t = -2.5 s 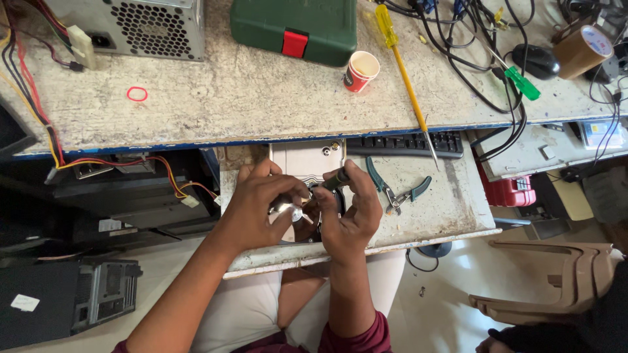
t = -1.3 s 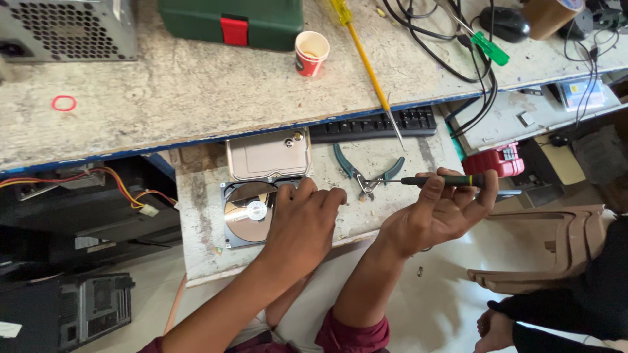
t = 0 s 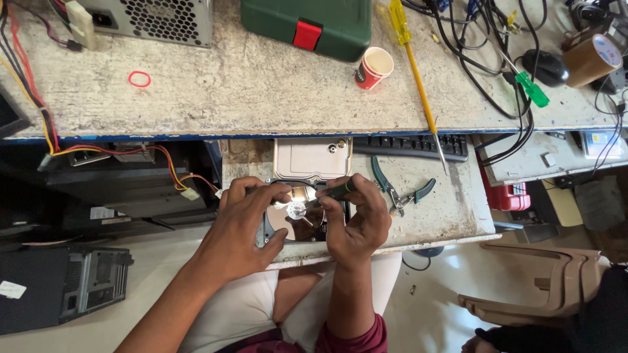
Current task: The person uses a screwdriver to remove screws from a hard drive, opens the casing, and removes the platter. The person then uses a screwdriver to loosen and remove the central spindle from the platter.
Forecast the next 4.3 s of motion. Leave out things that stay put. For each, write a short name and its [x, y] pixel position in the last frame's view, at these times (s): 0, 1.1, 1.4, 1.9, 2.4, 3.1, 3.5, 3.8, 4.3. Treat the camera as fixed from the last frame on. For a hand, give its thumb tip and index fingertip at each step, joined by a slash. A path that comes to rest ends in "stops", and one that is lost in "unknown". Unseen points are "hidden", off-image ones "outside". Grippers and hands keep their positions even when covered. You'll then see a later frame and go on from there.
black precision screwdriver: [334, 191] [326, 198] [326, 199] [318, 201] [322, 200] [328, 201] [331, 199] [331, 192] [334, 198]
left hand: [283, 237]/[286, 187] [283, 235]/[287, 188] [286, 232]/[290, 190] [292, 219]/[304, 206] [298, 219]/[306, 205] [299, 216]/[307, 203] [274, 218]/[296, 194] [275, 217]/[294, 187] [287, 226]/[300, 190]
right hand: [326, 196]/[358, 176] [322, 200]/[346, 183] [332, 202]/[349, 182] [321, 210]/[332, 184] [308, 208]/[330, 181] [314, 204]/[335, 181] [313, 202]/[345, 179] [323, 199]/[353, 170] [315, 199]/[345, 176]

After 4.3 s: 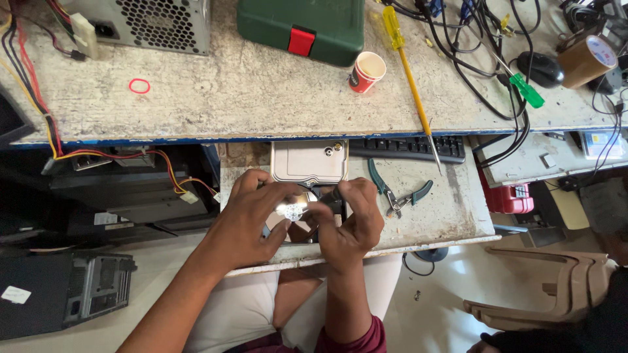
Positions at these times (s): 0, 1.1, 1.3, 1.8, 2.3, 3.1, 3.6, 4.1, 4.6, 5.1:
black precision screwdriver: [332, 197] [335, 192] [349, 195] [412, 195] [463, 205] [373, 179] [364, 179] [368, 179] [368, 178] [427, 192]
small silver spindle clamp ring: [293, 212] [293, 212] [293, 212] [293, 212] [293, 212] [293, 212] [293, 212] [293, 210] [277, 217] [276, 217]
left hand: [287, 226]/[299, 190] [290, 224]/[302, 206] [297, 223]/[300, 212] [292, 214]/[299, 200] [357, 233]/[363, 221] [308, 254]/[293, 175] [304, 251]/[293, 175] [307, 250]/[293, 175] [304, 245]/[293, 174] [301, 245]/[292, 188]
right hand: [313, 198]/[341, 175] [337, 195]/[360, 170] [354, 197]/[379, 173] [420, 198]/[458, 182] [479, 209]/[520, 203] [381, 173]/[408, 161] [375, 171]/[397, 159] [380, 171]/[401, 159] [377, 173]/[401, 160] [432, 185]/[435, 181]

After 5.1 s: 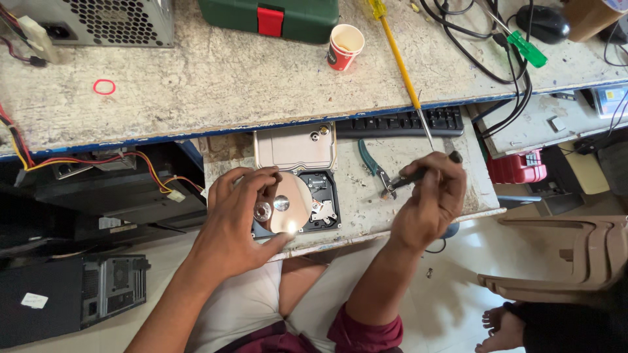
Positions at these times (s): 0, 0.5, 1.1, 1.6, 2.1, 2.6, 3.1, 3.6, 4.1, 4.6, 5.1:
black precision screwdriver: [416, 174] [318, 174] [396, 153] [391, 152] [391, 153] [390, 151] [387, 155] [334, 194] [326, 190] [329, 189] [334, 187]
mirror-like hard drive platter: [283, 203] [281, 204] [356, 160] [350, 161] [349, 161] [347, 161] [345, 167] [280, 179] [265, 190] [266, 189] [273, 191]
left hand: [288, 238]/[271, 181] [286, 240]/[270, 181] [250, 224]/[257, 179] [249, 220]/[256, 178] [250, 216]/[255, 170] [251, 215]/[263, 179] [277, 220]/[263, 178] [293, 238]/[290, 180] [210, 210]/[264, 175] [216, 207]/[256, 166] [217, 207]/[266, 179]
right hand: [421, 165]/[424, 161] [303, 194]/[308, 192] [388, 154]/[377, 168] [382, 155]/[374, 171] [381, 155]/[375, 170] [381, 156]/[375, 174] [376, 161]/[370, 172] [303, 200]/[307, 192] [288, 210]/[299, 193] [290, 211]/[301, 192] [291, 209]/[306, 189]

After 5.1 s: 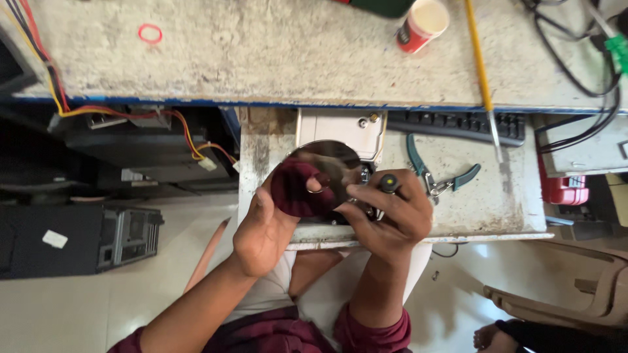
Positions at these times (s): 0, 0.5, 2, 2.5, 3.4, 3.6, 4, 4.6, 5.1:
left hand: [257, 190]/[310, 165] [263, 192]/[303, 150] [264, 188]/[303, 151] [263, 190]/[305, 156] [264, 193]/[304, 157] [264, 194]/[302, 156] [266, 195]/[304, 156] [267, 194]/[307, 156] [265, 194]/[310, 154]

